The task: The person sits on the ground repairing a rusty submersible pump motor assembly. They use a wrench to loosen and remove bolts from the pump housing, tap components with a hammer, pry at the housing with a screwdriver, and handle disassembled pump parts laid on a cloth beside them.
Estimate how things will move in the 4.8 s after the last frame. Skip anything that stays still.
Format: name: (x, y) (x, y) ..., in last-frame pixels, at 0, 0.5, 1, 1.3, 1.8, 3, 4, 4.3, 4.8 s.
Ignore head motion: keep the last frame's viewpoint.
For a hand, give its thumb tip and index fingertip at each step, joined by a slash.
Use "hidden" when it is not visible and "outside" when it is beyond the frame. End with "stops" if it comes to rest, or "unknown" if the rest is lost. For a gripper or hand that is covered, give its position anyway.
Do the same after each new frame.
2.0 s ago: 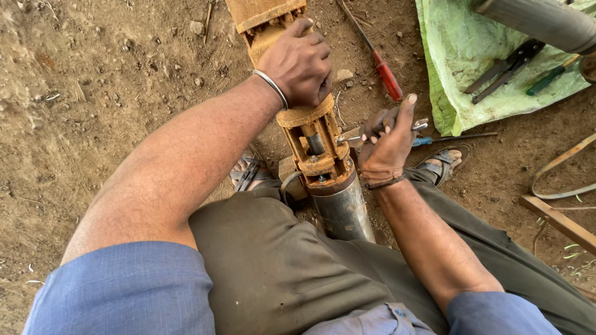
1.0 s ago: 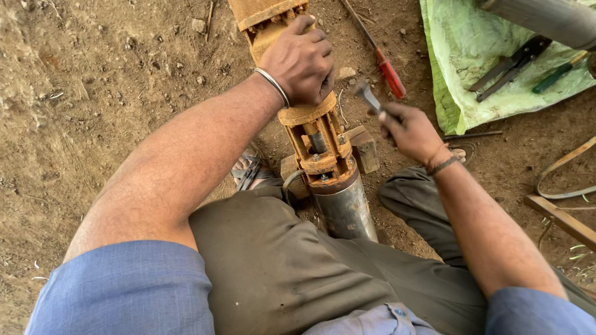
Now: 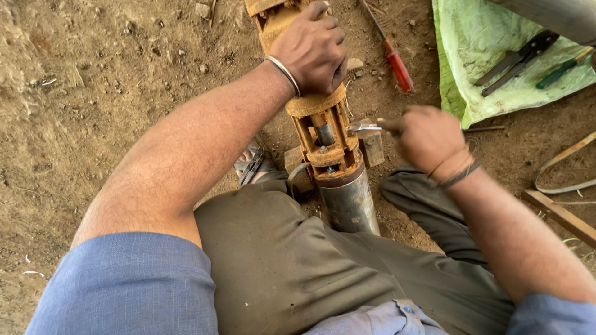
silver combination wrench: (400, 128) (393, 116) (392, 110) (385, 114) (397, 90) (401, 117) (390, 150) (381, 151) (387, 151)
left hand: (339, 60)/(316, 67) (334, 56)/(317, 65) (326, 58)/(310, 64) (326, 61)/(311, 60) (323, 68)/(312, 61) (327, 60)/(316, 63) (338, 59)/(318, 65) stops
right hand: (389, 131)/(381, 128) (387, 123)/(374, 115) (390, 121)/(369, 120) (383, 122)/(364, 116) (383, 93)/(380, 85) (378, 124)/(364, 113) (366, 156)/(370, 145) (367, 160)/(378, 155) (374, 148)/(376, 132)

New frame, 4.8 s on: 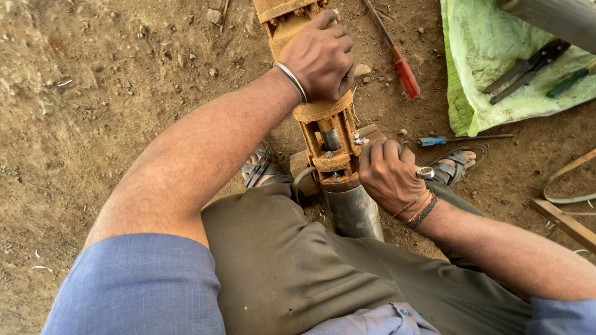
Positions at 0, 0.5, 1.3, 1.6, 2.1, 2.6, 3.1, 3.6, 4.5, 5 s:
silver combination wrench: (393, 157) (400, 121) (372, 130) (380, 131) (382, 127) (394, 125) (400, 155) (403, 143) (407, 126) (404, 132)
left hand: (346, 68)/(327, 71) (347, 67)/(324, 71) (333, 70)/(321, 68) (334, 68)/(321, 70) (343, 68)/(325, 69) (333, 71)/(321, 68) (347, 106)/(332, 87) (338, 170)/(338, 130) (338, 172)/(334, 131) (338, 169)/(339, 130)
right hand: (380, 154)/(382, 137) (387, 135)/(371, 130) (359, 138)/(364, 129) (351, 136)/(357, 130) (355, 140)/(359, 134) (373, 128)/(369, 129) (393, 154)/(390, 148) (381, 156)/(380, 155) (388, 136)/(371, 128) (378, 145)/(373, 137)

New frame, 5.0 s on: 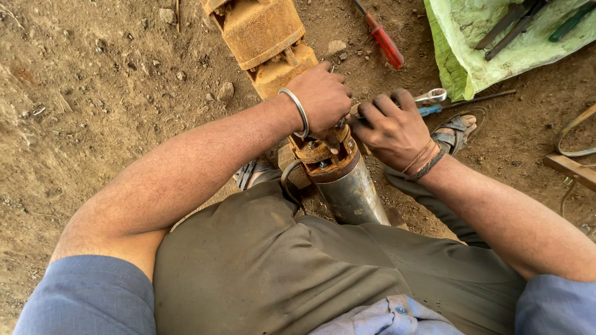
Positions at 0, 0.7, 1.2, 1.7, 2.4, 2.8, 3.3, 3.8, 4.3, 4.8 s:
silver combination wrench: (396, 106) (408, 92) (385, 93) (363, 92) (401, 117) (352, 147) (372, 132) (347, 178) (378, 87) (365, 94)
left hand: (332, 156)/(328, 114) (324, 157)/(323, 113) (326, 156)/(336, 107) (330, 159)/(328, 114) (330, 157)/(323, 117) (324, 148)/(323, 117) (330, 158)/(322, 118) (324, 135)/(314, 118) (324, 155)/(311, 118) (326, 157)/(323, 114)
right hand: (370, 123)/(364, 116) (395, 104)/(371, 100) (380, 104)/(363, 103) (359, 108)/(352, 105) (390, 127)/(393, 118) (344, 147)/(350, 141) (351, 124)/(356, 122) (369, 151)/(349, 152) (406, 51)/(398, 57) (382, 63)/(378, 62)

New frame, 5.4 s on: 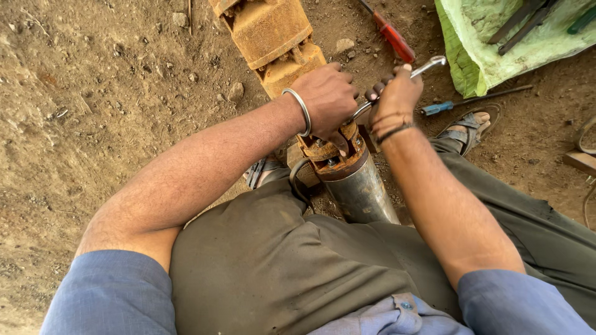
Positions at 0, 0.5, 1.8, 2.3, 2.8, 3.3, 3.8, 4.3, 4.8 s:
silver combination wrench: (395, 89) (404, 104) (434, 99) (418, 87) (384, 68) (388, 86) (397, 99) (413, 99) (411, 117)
right hand: (396, 74)/(390, 80) (402, 90)/(392, 98) (478, 64)/(450, 90) (386, 98)/(379, 89) (372, 109)/(371, 104) (381, 97)/(391, 92) (409, 98)/(422, 104) (394, 111)/(409, 105) (376, 123)/(401, 126)

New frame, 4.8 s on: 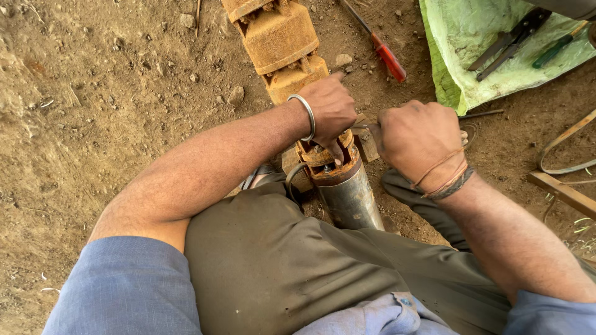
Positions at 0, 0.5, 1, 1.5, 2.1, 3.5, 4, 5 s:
silver combination wrench: (400, 130) (392, 143) (431, 97) (416, 119) (366, 88) outside (363, 106) (368, 88)
left hand: (335, 165)/(319, 126) (330, 165)/(320, 125) (331, 161)/(315, 125) (321, 155)/(309, 122) (305, 128)/(302, 109) outside (330, 156)/(307, 118) unknown
right hand: (369, 133)/(391, 138) (366, 144)/(372, 148) (418, 102)/(418, 97) (418, 84)/(414, 93) (404, 53)/(392, 57) outside (384, 79)/(380, 80) outside

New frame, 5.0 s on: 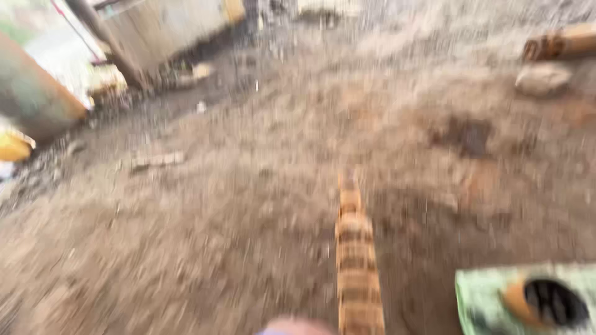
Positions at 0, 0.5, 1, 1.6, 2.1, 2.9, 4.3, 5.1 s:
right hand: (435, 284)/(427, 282) outside outside/(445, 331) outside outside outside outside outside

